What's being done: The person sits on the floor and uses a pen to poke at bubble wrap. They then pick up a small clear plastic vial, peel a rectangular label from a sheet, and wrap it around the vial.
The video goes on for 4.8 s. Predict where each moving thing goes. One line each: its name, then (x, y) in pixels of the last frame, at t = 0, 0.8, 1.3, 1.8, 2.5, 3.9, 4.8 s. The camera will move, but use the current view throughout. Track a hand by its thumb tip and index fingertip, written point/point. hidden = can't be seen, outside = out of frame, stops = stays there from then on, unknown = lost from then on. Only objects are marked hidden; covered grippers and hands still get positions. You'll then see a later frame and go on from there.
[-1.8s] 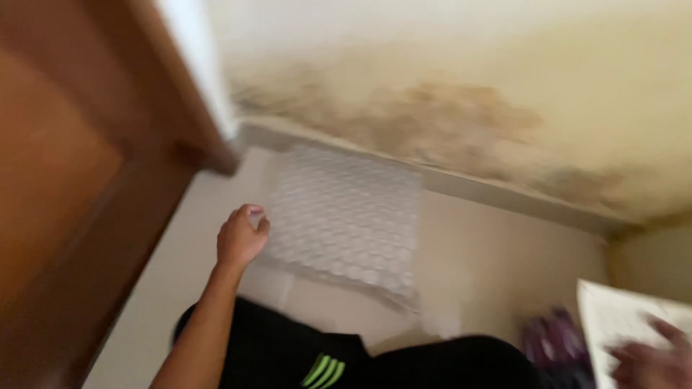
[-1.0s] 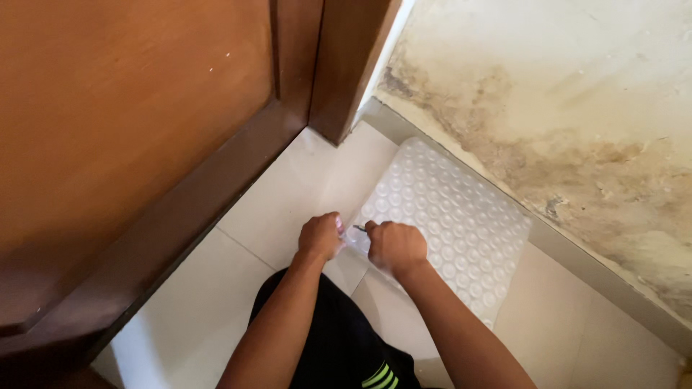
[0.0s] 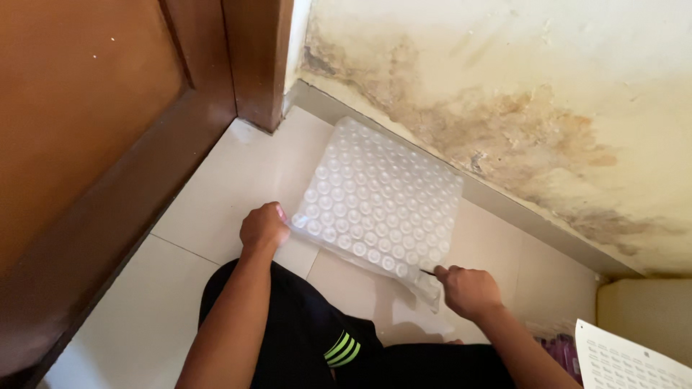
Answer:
clear plastic-wrapped pack of vials: (378, 205) (380, 204) (381, 200) (386, 205) (384, 202) (397, 208) (398, 206)
slim pen-like cutter: (430, 272) (379, 235) (361, 242) (496, 314) (434, 279) (468, 313) (468, 313)
left hand: (280, 232)/(285, 228) (300, 217)/(294, 207) (297, 219)/(302, 217) (294, 221)/(309, 215) (427, 306)/(431, 289) (327, 255)/(334, 193) (328, 248)/(334, 195)
right hand: (456, 288)/(444, 283) (397, 250)/(395, 253) (377, 254)/(372, 251) (518, 331)/(511, 328) (451, 289)/(448, 292) (423, 297)/(450, 252) (423, 305)/(436, 250)

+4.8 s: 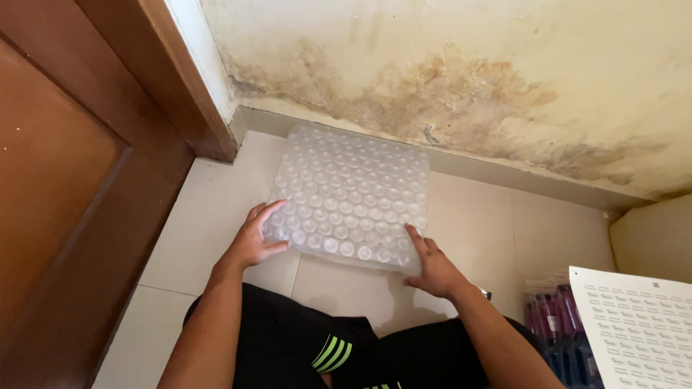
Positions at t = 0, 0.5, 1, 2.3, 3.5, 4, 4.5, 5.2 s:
clear plastic-wrapped pack of vials: (350, 199) (351, 196) (353, 187) (365, 141) (373, 138) (372, 151) (356, 226) (356, 233)
left hand: (294, 256)/(289, 204) (287, 232)/(266, 188) (277, 179)/(266, 150) (310, 159)/(281, 92) (314, 158)/(284, 98) (307, 155)/(280, 97) (317, 145)/(286, 156) (305, 200)/(275, 214)
right hand: (407, 289)/(409, 231) (424, 275)/(428, 226) (445, 230)/(465, 196) (477, 159)/(467, 147) (430, 186)/(453, 139) (443, 198)/(468, 152) (420, 191)/(430, 183) (406, 225)/(433, 229)

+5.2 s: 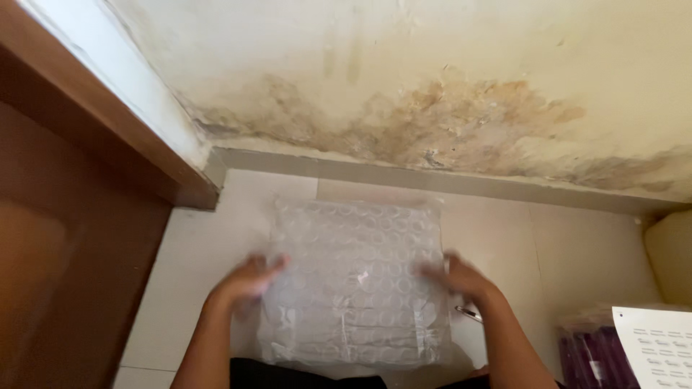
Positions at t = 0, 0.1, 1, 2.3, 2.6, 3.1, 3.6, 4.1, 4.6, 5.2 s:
clear plastic-wrapped pack of vials: (357, 283) (357, 278) (357, 253) (344, 253) (340, 253) (340, 252) (350, 251) (358, 249) (358, 253) (357, 255)
slim pen-like cutter: (468, 313) (469, 315) (479, 327) (249, 328) (245, 324) (283, 319) (356, 321) (442, 326) (487, 340) (445, 332)
left hand: (293, 258)/(263, 269) (303, 307)/(279, 299) (287, 321)/(271, 315) (271, 308)/(272, 304) (266, 310)/(273, 307) (268, 305)/(270, 305) (271, 302)/(271, 301) (275, 302)/(273, 302) (273, 310)/(270, 308) (408, 347)/(411, 326)
right hand: (414, 268)/(445, 262) (422, 349)/(443, 303) (487, 357)/(490, 325) (298, 309)/(303, 304) (302, 304)/(306, 303) (338, 304)/(333, 300) (401, 307)/(395, 304) (480, 317)/(465, 316) (502, 323)/(506, 330) (471, 319)/(463, 321)

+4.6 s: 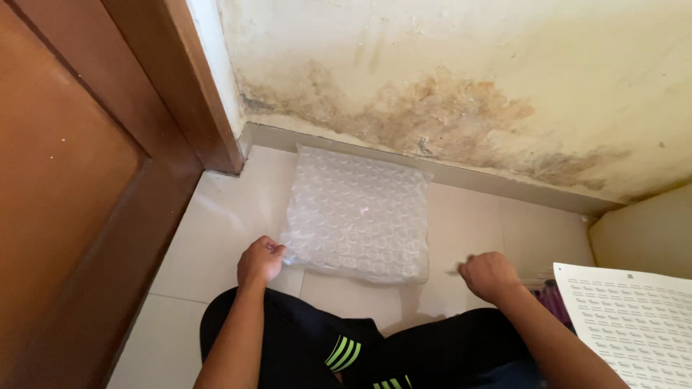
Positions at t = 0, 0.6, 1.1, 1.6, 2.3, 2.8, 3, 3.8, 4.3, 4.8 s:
slim pen-like cutter: (454, 272) (421, 261) (441, 267) (438, 265) (429, 268) (431, 271) (488, 277) (422, 232) (324, 231) (295, 244)
left hand: (284, 254)/(280, 256) (393, 286)/(396, 270) (403, 280)/(406, 271) (402, 274)/(412, 271) (415, 283)/(415, 274) (414, 286)/(415, 276) (414, 282)/(417, 276) (353, 267)/(358, 260) (293, 264)/(296, 249) (290, 256)/(287, 255)
right hand: (467, 274)/(471, 281) (443, 267)/(438, 271) (466, 273)/(461, 278) (455, 270)/(455, 276) (443, 279)/(438, 278) (459, 282)/(451, 282) (456, 288)/(454, 283) (432, 249)/(436, 250) (329, 247)/(332, 243) (312, 250)/(315, 248)

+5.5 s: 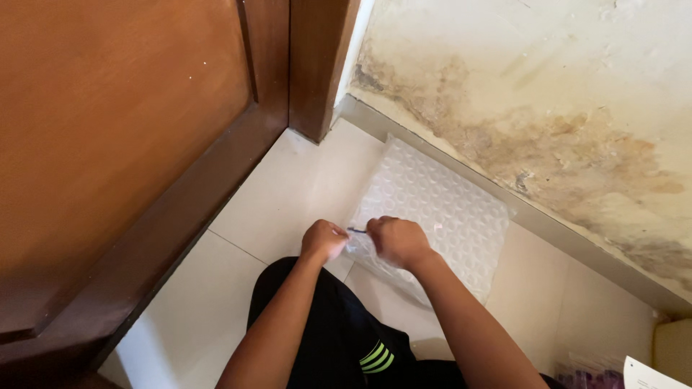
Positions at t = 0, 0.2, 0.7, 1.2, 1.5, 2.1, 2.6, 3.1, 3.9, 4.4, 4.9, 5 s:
clear plastic-wrapped pack of vials: (430, 221) (432, 221) (433, 222) (432, 223) (432, 224) (442, 228) (442, 230) (437, 229) (441, 231) (439, 232) (446, 230) (440, 232)
slim pen-like cutter: (358, 230) (352, 232) (355, 230) (363, 226) (355, 235) (367, 240) (363, 238) (394, 245) (356, 221) (368, 212) (430, 202) (489, 227)
left hand: (349, 242)/(349, 243) (349, 240)/(348, 243) (350, 244)/(348, 247) (349, 246)/(349, 247) (350, 242)/(348, 245) (365, 251)/(360, 251) (361, 249)/(353, 257) (362, 235)/(350, 238) (361, 242)/(356, 240) (362, 244)/(354, 244) (367, 244)/(371, 232) (367, 251)/(373, 247)
right hand: (378, 244)/(379, 245) (375, 243)/(375, 247) (371, 239)/(374, 245) (386, 238)/(378, 234) (367, 239)/(373, 246) (387, 251)/(384, 251) (386, 249)/(379, 249) (414, 260)/(413, 261) (367, 236)/(366, 226) (371, 226)/(372, 221) (428, 217)/(429, 214) (491, 231)/(487, 228)

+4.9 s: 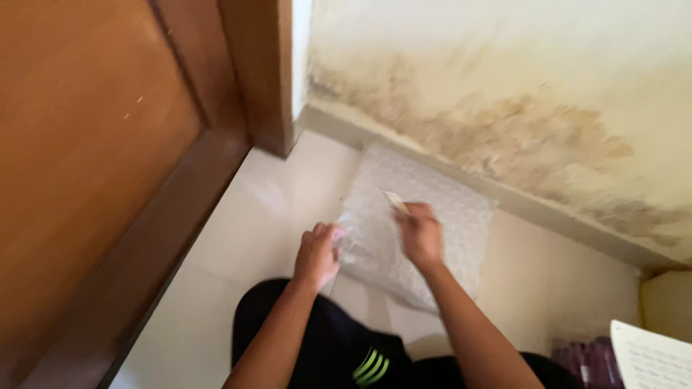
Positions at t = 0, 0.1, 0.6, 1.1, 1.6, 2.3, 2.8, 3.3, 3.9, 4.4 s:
slim pen-like cutter: (397, 202) (457, 217) (484, 277) stops
left hand: (342, 254)/(344, 241) (342, 261)/(348, 256) (357, 272)/(357, 259) (350, 278)/(350, 271) (363, 274)/(360, 273) (354, 272)/(351, 271) (338, 266)/(341, 265) (388, 295)/(380, 287) (472, 321)/(470, 322) (467, 324)/(466, 334)
right hand: (397, 217)/(397, 214) (459, 221)/(455, 218) (500, 288)/(502, 296) (365, 291)/(364, 273) (373, 282)/(374, 275) (415, 322)/(424, 308) (449, 322)/(460, 310) (455, 311)/(466, 300) (457, 300)/(459, 300) (473, 296)/(467, 293)

